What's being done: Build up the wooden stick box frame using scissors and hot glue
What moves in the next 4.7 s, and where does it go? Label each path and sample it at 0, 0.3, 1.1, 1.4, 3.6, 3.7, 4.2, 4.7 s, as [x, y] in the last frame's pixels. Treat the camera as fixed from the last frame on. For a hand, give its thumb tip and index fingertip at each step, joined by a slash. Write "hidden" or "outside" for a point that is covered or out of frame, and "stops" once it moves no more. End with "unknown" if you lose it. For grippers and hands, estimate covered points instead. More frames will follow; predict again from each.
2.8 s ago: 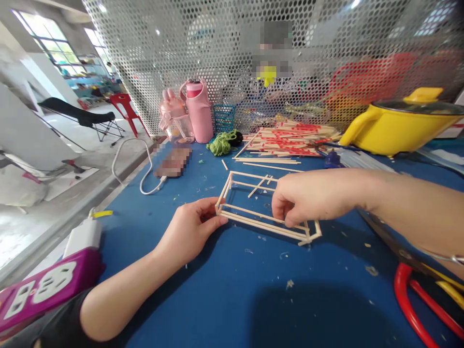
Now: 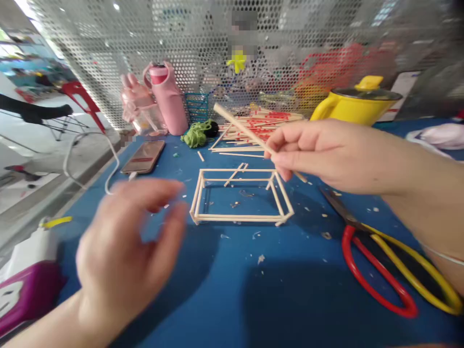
wooden stick box frame: [240, 196] [240, 196] [240, 196] [244, 196] [237, 272] [237, 272] [234, 202] [242, 207]
wooden stick: [260, 142] [341, 163] [333, 211] [286, 205] hidden hidden outside [325, 216]
left hand: [189, 209]/[191, 184] [258, 232]/[275, 218] [174, 212]/[172, 197] [205, 221]/[203, 202] unknown
right hand: [268, 160]/[266, 165] [330, 185]/[322, 188] [351, 219]/[350, 223] [306, 211]/[305, 214] unknown

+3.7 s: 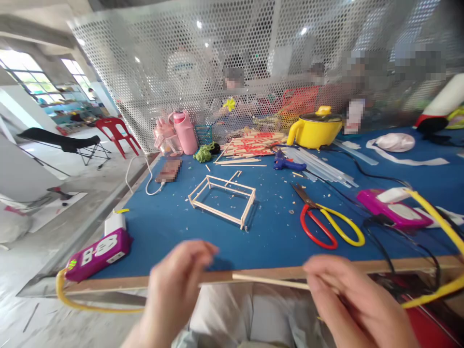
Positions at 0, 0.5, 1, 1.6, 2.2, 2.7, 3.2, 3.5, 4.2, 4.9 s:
wooden stick box frame: [223, 201] [230, 192] [234, 194] [234, 192] [234, 192] [234, 192] [234, 195] [235, 194] [233, 195] [231, 194]
wooden stick: [268, 297] [254, 267] [286, 197] [243, 199] [237, 198] [237, 197] [234, 202] [234, 203] [233, 201] [235, 190]
left hand: [201, 251]/[207, 255] [202, 204]/[202, 206] [210, 208]/[206, 213] [236, 195]/[238, 199] [234, 198]/[228, 207] [227, 191]/[226, 196] [209, 212]/[203, 208] [210, 205]/[206, 211] [209, 207]/[204, 214] [228, 225]/[245, 217]

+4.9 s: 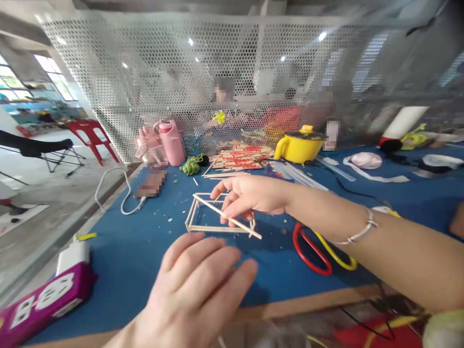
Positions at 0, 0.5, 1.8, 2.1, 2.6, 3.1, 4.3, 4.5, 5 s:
wooden stick: [226, 216] [269, 346] [264, 327] [269, 321] outside outside outside outside [278, 340]
red and yellow scissors: [310, 237] [305, 234] [328, 347] [329, 344] outside outside outside outside outside
left hand: [219, 266]/[239, 255] outside/[309, 338] [283, 318]/outside [287, 317]/outside outside outside outside outside [297, 337]/outside
right hand: [224, 216]/[214, 199] [304, 243]/[311, 238] outside/[295, 337] outside outside/[307, 343] outside/[309, 336] outside outside outside

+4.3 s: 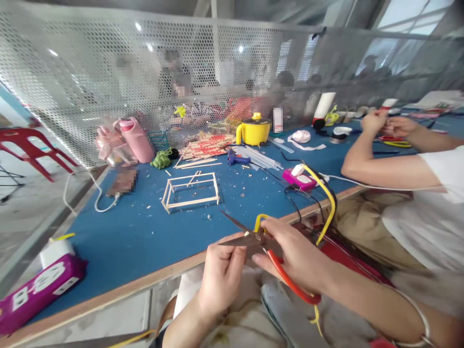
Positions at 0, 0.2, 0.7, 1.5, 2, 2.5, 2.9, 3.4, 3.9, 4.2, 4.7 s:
wooden stick: [236, 246] [234, 245] [231, 243] [204, 238] [180, 174] [192, 200] [179, 186] [196, 184] [197, 196] [196, 200] [196, 200]
red and yellow scissors: [270, 249] [266, 248] [273, 248] [264, 201] [249, 192] [246, 185] [249, 194] stops
left hand: [246, 242]/[249, 263] [242, 241]/[242, 265] [240, 237]/[239, 258] [225, 237]/[239, 233] [196, 183]/[202, 181] [204, 205]/[213, 205] [190, 189]/[191, 191] [171, 211]/[156, 184] [180, 214]/[172, 208] stops
right hand: [258, 252]/[264, 243] [260, 251]/[261, 246] [271, 252]/[272, 255] [257, 205]/[274, 203] [235, 180]/[242, 181] [249, 191]/[244, 185] [202, 187]/[193, 186] [204, 185]/[205, 188] [209, 191]/[213, 197] stops

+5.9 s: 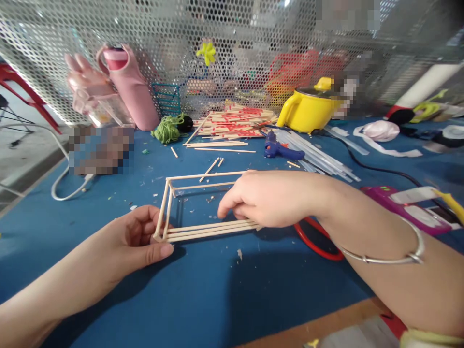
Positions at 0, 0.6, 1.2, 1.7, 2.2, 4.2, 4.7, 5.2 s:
wooden stick box frame: [210, 206] [216, 204] [219, 204] [220, 213] stops
wooden stick: [212, 226] [215, 224] [215, 215] [200, 194] [228, 178] [175, 172] stops
blue hot glue gun: [278, 149] [278, 149] [278, 149] [278, 149] [276, 147] [311, 163] hidden hidden
left hand: [174, 247]/[166, 235] [177, 245]/[166, 233] [177, 243]/[164, 231] [179, 191]/[190, 184] [244, 180]/[239, 173] [178, 167]/[196, 167] [177, 167]/[196, 168] [181, 168]/[195, 160]
right hand: [247, 211]/[223, 223] [242, 216]/[221, 223] [238, 214]/[219, 216] [238, 219]/[213, 144] [285, 147]/[286, 140] [334, 189]/[308, 182] unknown

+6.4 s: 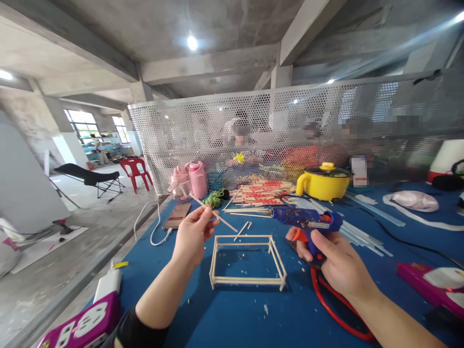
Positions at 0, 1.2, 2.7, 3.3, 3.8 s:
wooden stick: [214, 214] [225, 216] [223, 216] [220, 216] [216, 215]
blue hot glue gun: [306, 220] [302, 228] [308, 222] [298, 230] [322, 185]
left hand: [212, 207]/[212, 208] [209, 216]/[210, 212] [212, 217]/[213, 213] [213, 216]/[213, 214] [209, 217]/[210, 213]
right hand: [310, 229]/[292, 234] [308, 238]/[293, 244] [311, 234]/[295, 237] [298, 241]/[287, 235] [325, 200]/[323, 180]

